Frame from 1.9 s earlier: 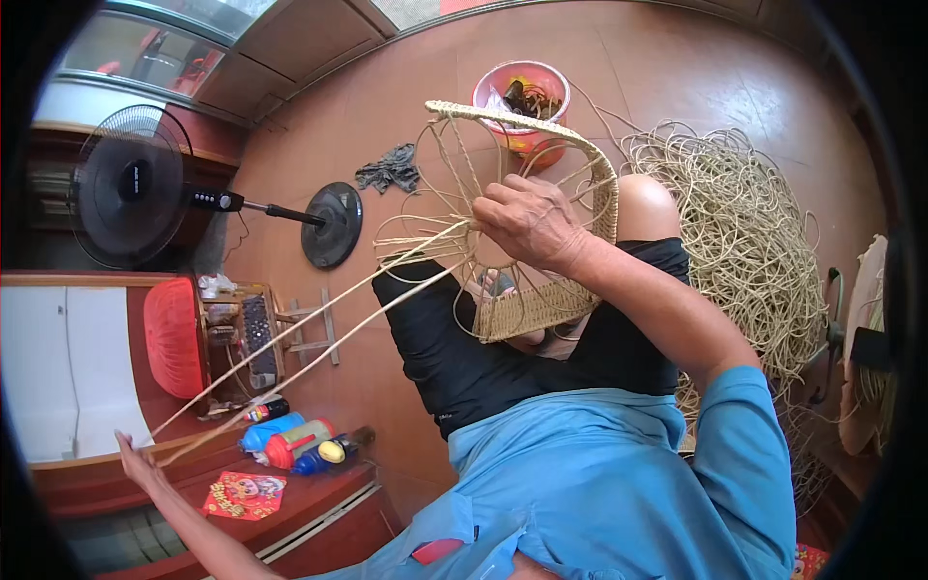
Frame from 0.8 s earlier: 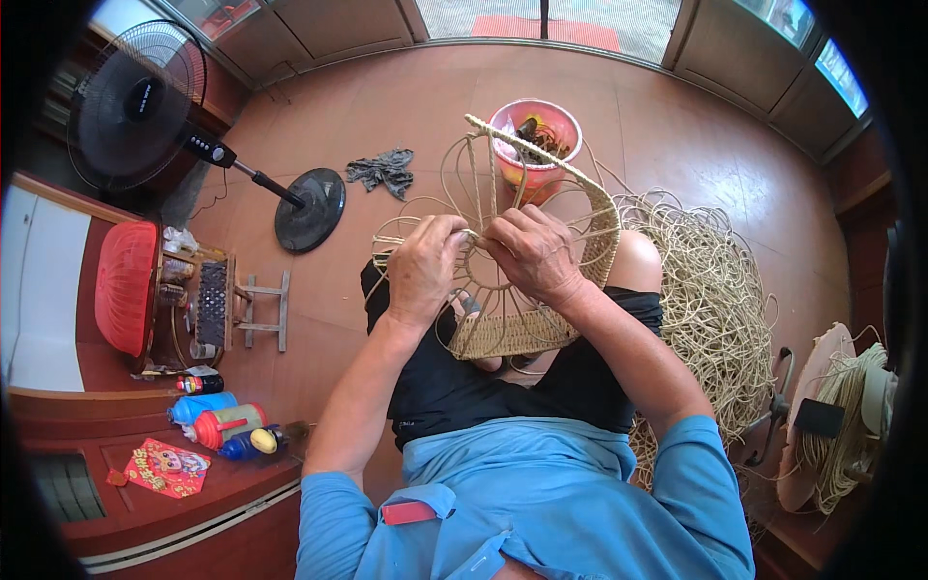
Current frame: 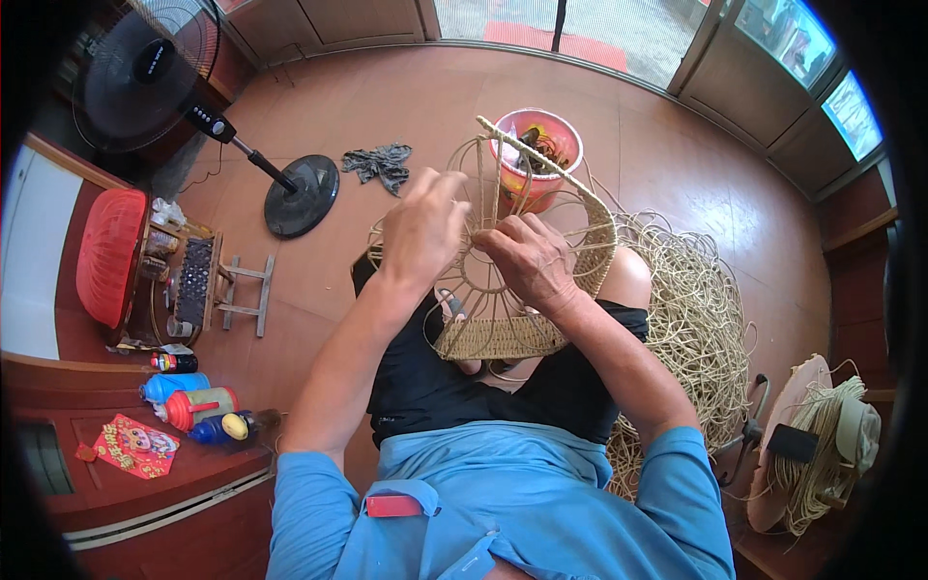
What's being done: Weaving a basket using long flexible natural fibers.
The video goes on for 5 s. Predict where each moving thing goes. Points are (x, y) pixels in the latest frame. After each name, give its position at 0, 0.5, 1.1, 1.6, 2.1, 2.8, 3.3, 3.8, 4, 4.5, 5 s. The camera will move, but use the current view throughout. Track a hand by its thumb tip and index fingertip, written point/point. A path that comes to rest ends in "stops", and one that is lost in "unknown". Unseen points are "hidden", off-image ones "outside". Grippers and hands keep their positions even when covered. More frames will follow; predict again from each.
long tan fiber strand: (450, 217) (383, 249) (376, 260) (373, 264) (381, 258) (392, 253) (394, 248) (404, 243) (393, 244) stops
left hand: (465, 212)/(464, 194) (463, 286)/(452, 254) (493, 290)/(483, 260) (502, 288)/(481, 253) (501, 290)/(480, 253) (483, 285)/(476, 257) (489, 288)/(478, 254) (494, 275)/(482, 254) (497, 282)/(484, 256) (491, 261)/(493, 262) (481, 274)/(475, 275)
right hand: (493, 250)/(484, 241) (497, 249)/(486, 239) (486, 237)/(488, 233) (484, 232)/(492, 232) (483, 236)/(486, 232) (482, 250)/(485, 236) (480, 252)/(468, 222) (488, 246)/(472, 223) (496, 243)/(476, 220) (499, 242)/(469, 219) (497, 251)/(480, 230)

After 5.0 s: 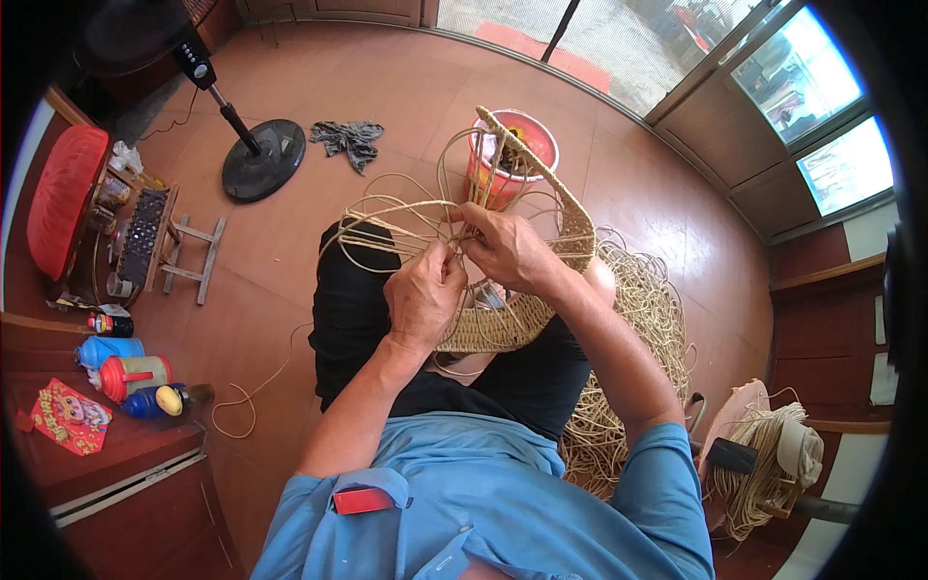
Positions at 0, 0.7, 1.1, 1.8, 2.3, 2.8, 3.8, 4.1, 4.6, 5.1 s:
long tan fiber strand: (370, 217) (365, 232) (364, 230) (379, 225) (393, 221) (407, 206) (324, 248) (212, 268) (220, 343) (415, 215)
left hand: (454, 261)/(447, 261) (446, 252)/(447, 254) (415, 251)/(413, 266) (447, 250)/(435, 244) (439, 247)/(435, 243) (443, 237)/(440, 225) (260, 240)/(260, 246) (67, 291)/(76, 297) (49, 256)/(53, 249) (413, 221)/(409, 214)
right hand: (474, 241)/(459, 218) (467, 245)/(463, 233) (462, 241)/(461, 229) (461, 237)/(460, 226) (457, 236)/(459, 225) stops

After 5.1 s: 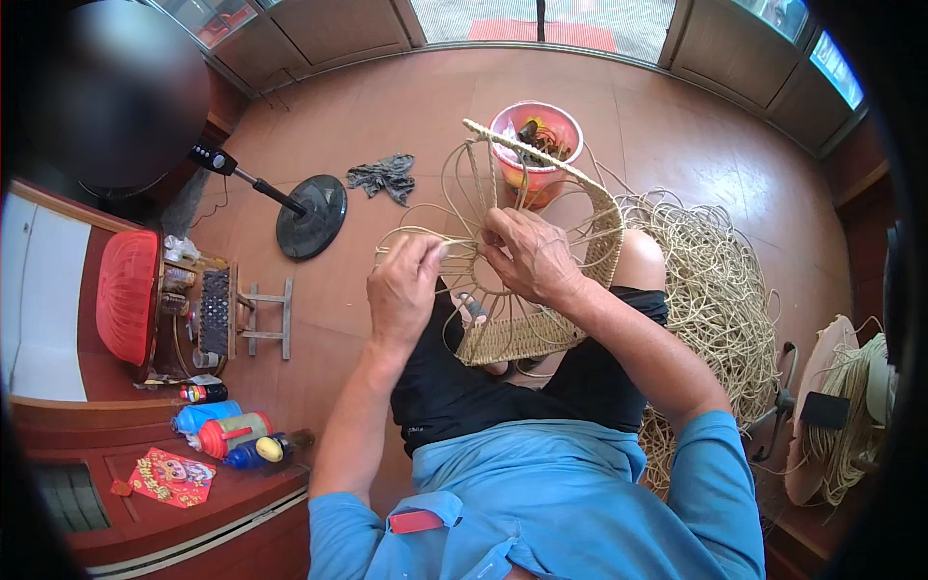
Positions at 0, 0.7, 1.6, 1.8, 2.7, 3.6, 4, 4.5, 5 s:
long tan fiber strand: (442, 242) (444, 204) (431, 235) (428, 235) (440, 252) (438, 257) (439, 258) (448, 259) (464, 281)
left hand: (442, 248)/(437, 243) (446, 209)/(438, 188) (509, 265)/(497, 237) (501, 252)/(502, 238) (506, 254)/(505, 241) (501, 268)/(503, 263) (488, 274)/(485, 269) (484, 280)/(482, 274) (445, 290)/(450, 311)
right hand: (487, 245)/(494, 234) (488, 248)/(491, 240) (491, 246)/(495, 235) (495, 243)/(494, 236) (491, 243)/(494, 236) (495, 248)/(494, 240) (494, 251)/(492, 240) (497, 261)/(488, 241) (491, 258)/(494, 246)

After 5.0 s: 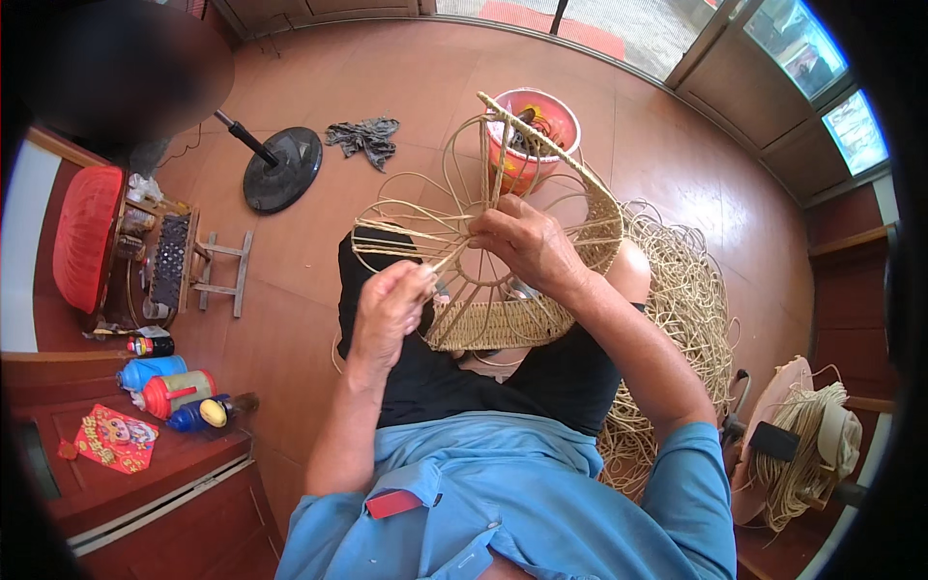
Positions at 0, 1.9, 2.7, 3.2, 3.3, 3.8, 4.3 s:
long tan fiber strand: (447, 261) (244, 310) (415, 214) (413, 189) (416, 188) (450, 209) (429, 194)
left hand: (425, 267)/(426, 291) (79, 416)/(87, 425) (438, 230)/(430, 227) (458, 215)/(456, 209) (458, 216)/(456, 209) (450, 206)/(442, 201) (416, 171)/(414, 165)
right hand: (478, 241)/(482, 229) (475, 221)/(482, 208) stops

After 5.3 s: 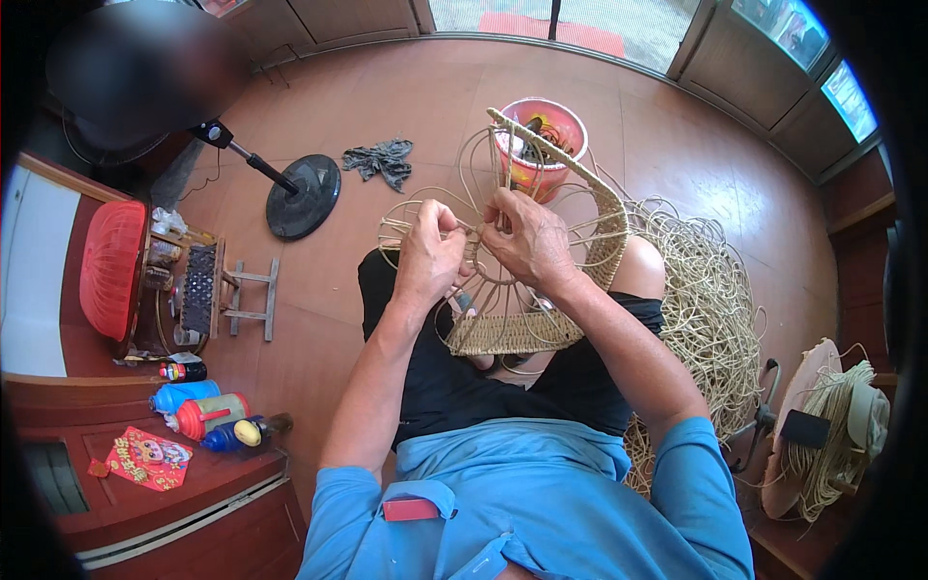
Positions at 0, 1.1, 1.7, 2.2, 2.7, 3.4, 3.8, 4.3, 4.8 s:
long tan fiber strand: (413, 226) (431, 242) (413, 250) (419, 247) (426, 245) (420, 287) (413, 256) (418, 252) (450, 308)
left hand: (455, 235)/(450, 227) (465, 287)/(459, 289) (403, 253)/(404, 247) (398, 251)/(406, 240) (401, 248)/(404, 241) (466, 325)/(465, 321) (413, 281)/(420, 268) (434, 284)/(431, 277) (511, 321)/(505, 320)
right hand: (488, 227)/(496, 216) (488, 234)/(495, 218) (477, 244)/(494, 224) (476, 243)/(495, 225) (478, 242)/(494, 225) (476, 256)/(495, 225) (471, 258)/(494, 226) (487, 243)/(495, 223) (506, 251)/(490, 218)

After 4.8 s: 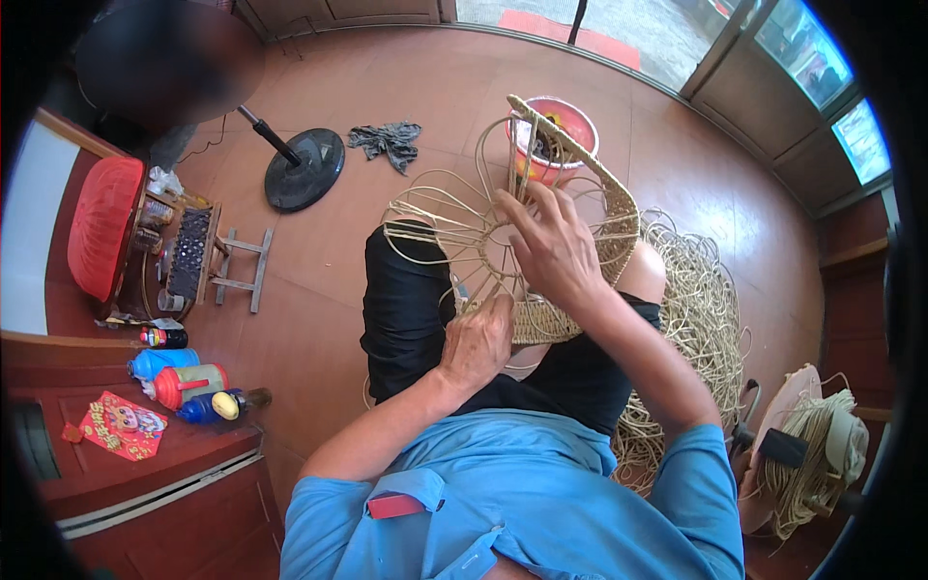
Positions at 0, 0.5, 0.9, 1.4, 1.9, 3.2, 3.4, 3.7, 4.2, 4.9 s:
partly woven wire basket frame: (522, 232) (519, 229) (534, 214) (569, 157) (563, 160) (551, 149) (535, 192) (511, 187) (514, 227) (500, 256)
long tan fiber strand: (457, 290) (470, 274) (451, 235) (338, 206) (321, 219) (271, 344) (271, 344) (271, 344) (400, 206) (396, 215)
left hand: (512, 310)/(506, 309) (506, 313)/(505, 309) (459, 288)/(452, 280) (261, 294)/(224, 282) (220, 321)/(192, 333) (412, 229)/(378, 185) (434, 223)/(403, 174) (371, 175)/(371, 122) (385, 213)/(387, 185) (382, 204)/(387, 226)
right hand: (516, 240)/(504, 205) (483, 235)/(446, 203) (518, 174)/(496, 145) (595, 120)/(592, 71) (586, 120)/(581, 66) (571, 130)/(593, 91) (546, 169)/(568, 135) (526, 199)/(559, 155) (533, 245)/(561, 209) (520, 276)/(539, 251)

